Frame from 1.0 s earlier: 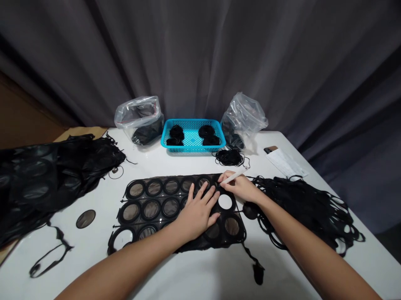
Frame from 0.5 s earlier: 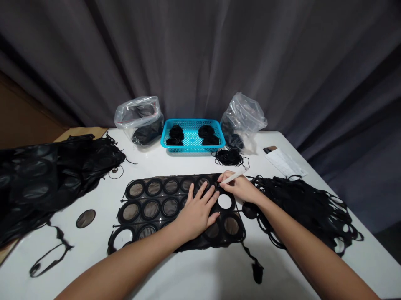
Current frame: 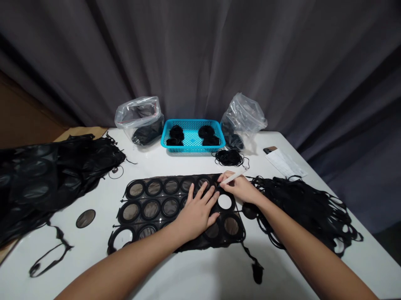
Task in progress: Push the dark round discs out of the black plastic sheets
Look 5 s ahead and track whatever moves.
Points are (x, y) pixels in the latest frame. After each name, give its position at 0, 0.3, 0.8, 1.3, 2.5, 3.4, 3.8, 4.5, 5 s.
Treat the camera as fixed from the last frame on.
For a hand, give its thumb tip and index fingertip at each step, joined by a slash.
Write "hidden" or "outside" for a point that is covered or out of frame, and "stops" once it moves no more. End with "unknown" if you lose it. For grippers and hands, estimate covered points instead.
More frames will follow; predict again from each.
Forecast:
white craft knife: (232, 177) (223, 192) (222, 175) (216, 178) (199, 182) (194, 191) (221, 167) (279, 168) (264, 188)
dark round disc: (187, 185) (187, 185) (187, 185) (187, 185) (187, 185) (187, 188) (209, 170) (244, 168) hidden
right hand: (222, 183)/(227, 186) (222, 188)/(219, 190) (211, 179)/(213, 183) (205, 186)/(209, 188) (187, 190)/(188, 192) (186, 192)/(183, 195) (211, 167)/(211, 171) (251, 169)/(258, 173) (238, 183)/(237, 186)

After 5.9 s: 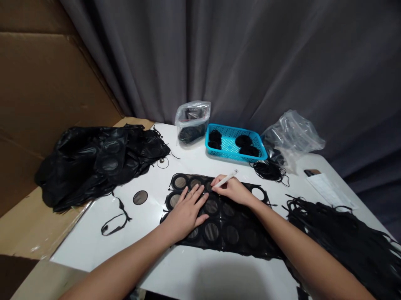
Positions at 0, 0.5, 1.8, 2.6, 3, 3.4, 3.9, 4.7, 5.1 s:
white craft knife: (225, 179) (235, 164) (211, 163) (189, 177) (206, 159) (208, 154) (189, 197) (186, 203) (213, 175)
dark round disc: (211, 186) (224, 163) hidden hidden hidden hidden hidden hidden hidden
dark round disc: (195, 183) (195, 183) (201, 165) hidden hidden hidden hidden hidden hidden
dark round disc: (180, 182) (180, 182) (180, 182) (180, 182) (195, 160) (200, 155) hidden hidden hidden
dark round disc: (175, 200) (175, 200) (175, 200) (175, 200) (175, 200) (175, 200) (175, 200) (174, 203) (199, 171)
left hand: (208, 215)/(210, 195) (205, 218)/(206, 195) (191, 217)/(189, 194) (183, 216)/(182, 197) (181, 217)/(180, 200) (173, 229)/(177, 211) (173, 237)/(175, 218) (174, 233)/(176, 216) (172, 229)/(176, 218)
right hand: (213, 187)/(215, 189) (225, 164)/(223, 168) (203, 164)/(204, 169) (179, 187)/(181, 189) (194, 165)/(195, 169) (201, 154)/(202, 158) (177, 208)/(177, 211) (175, 212)/(176, 216) (199, 176)/(198, 180)

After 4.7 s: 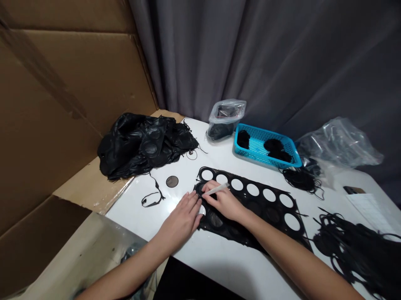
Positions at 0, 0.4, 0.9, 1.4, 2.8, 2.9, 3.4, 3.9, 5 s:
white craft knife: (215, 190) (244, 169) (238, 192) (226, 198) (287, 182) (291, 190) (279, 204) (294, 188) (298, 209)
dark round disc: (201, 189) (228, 164) hidden hidden hidden hidden hidden hidden hidden
dark round disc: (236, 202) (236, 202) hidden hidden (262, 182) (267, 189) hidden hidden hidden
dark round disc: hidden hidden hidden (254, 205) (254, 205) (254, 205) (254, 205) (269, 190) hidden
left hand: (202, 214)/(204, 200) (201, 210)/(203, 202) (216, 222)/(220, 206) (215, 221)/(220, 207) (226, 222)/(236, 210) (232, 222)/(237, 209) (243, 228)/(259, 216) (241, 226)/(258, 216) (258, 230)/(280, 220)
right hand: (204, 196)/(205, 200) (230, 168)/(227, 171) (223, 196)/(224, 200) (219, 200)/(216, 203) (268, 182)/(263, 185) (273, 186)/(268, 189) (264, 205)/(263, 209) (280, 189)/(274, 193) (282, 210)/(280, 210)

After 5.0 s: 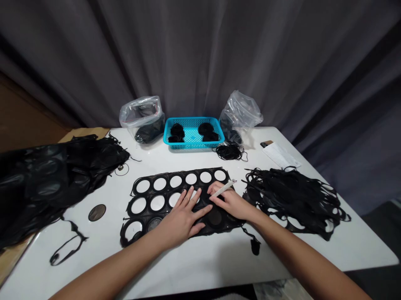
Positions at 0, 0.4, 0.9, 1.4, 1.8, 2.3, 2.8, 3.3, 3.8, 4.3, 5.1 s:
white craft knife: (222, 189) (218, 197) (222, 189) (213, 207) (270, 180) (251, 208) (250, 217) (249, 209) (280, 192) (232, 214) (257, 193)
dark round disc: (207, 194) (207, 194) (207, 194) (207, 194) (241, 188) hidden hidden hidden hidden hidden hidden
dark round disc: (232, 215) (232, 215) (232, 215) (232, 215) (232, 215) (232, 215) (232, 215) (232, 212) (252, 189) hidden hidden
dark round disc: (215, 217) (215, 217) (215, 217) (215, 217) (215, 217) (215, 217) (215, 217) (215, 217) (215, 217) (215, 217) (235, 191)
left hand: (201, 223)/(213, 206) (201, 223)/(213, 205) (202, 223)/(213, 206) (202, 223)/(212, 207) (207, 223)/(217, 208) (221, 241)/(234, 224) unknown
right hand: (211, 197)/(210, 197) (209, 200)/(208, 203) (210, 196)/(208, 197) (210, 196)/(206, 199) (248, 183)/(245, 186) (236, 215)/(235, 217) (236, 219)/(232, 220) (237, 215)/(233, 215) (261, 191)/(255, 193) (218, 222)/(215, 225) (239, 193)/(234, 195)

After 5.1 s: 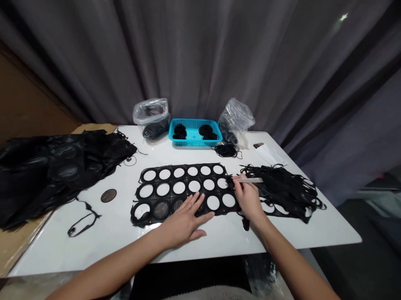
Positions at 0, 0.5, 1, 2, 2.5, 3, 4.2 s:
white craft knife: (248, 180) (210, 200) (202, 210) (190, 203) (188, 212) (191, 211) (171, 209)
dark round disc: (178, 206) (178, 206) (178, 206) (178, 206) (176, 211) (176, 211) (193, 192)
left hand: (204, 235)/(215, 214) (188, 242)/(197, 218) (187, 241)/(197, 218) (175, 248)/(180, 223) (173, 247)/(181, 223) (174, 247)/(180, 222) (156, 249)/(158, 229)
right hand: (234, 180)/(230, 182) (199, 208)/(196, 210) (197, 214)/(192, 216) (179, 213)/(182, 217) (179, 216)/(177, 219) (180, 218)/(178, 222) (158, 221)/(160, 226)

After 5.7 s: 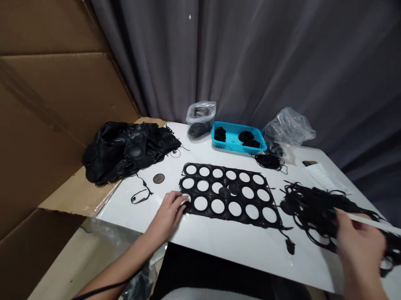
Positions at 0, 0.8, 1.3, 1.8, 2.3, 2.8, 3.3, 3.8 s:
white craft knife: hidden (244, 186) (250, 187) (374, 225) outside (306, 216) (290, 221) (297, 187)
dark round disc: (234, 189) (232, 188) (229, 189) (312, 207) hidden hidden hidden hidden
left hand: (185, 207)/(190, 200) (188, 200)/(187, 198) (174, 206)/(180, 197) (159, 177)/(160, 170) (320, 198)/(333, 201) (263, 226)/(271, 213) (257, 230)/(271, 216) (264, 223)/(268, 208)

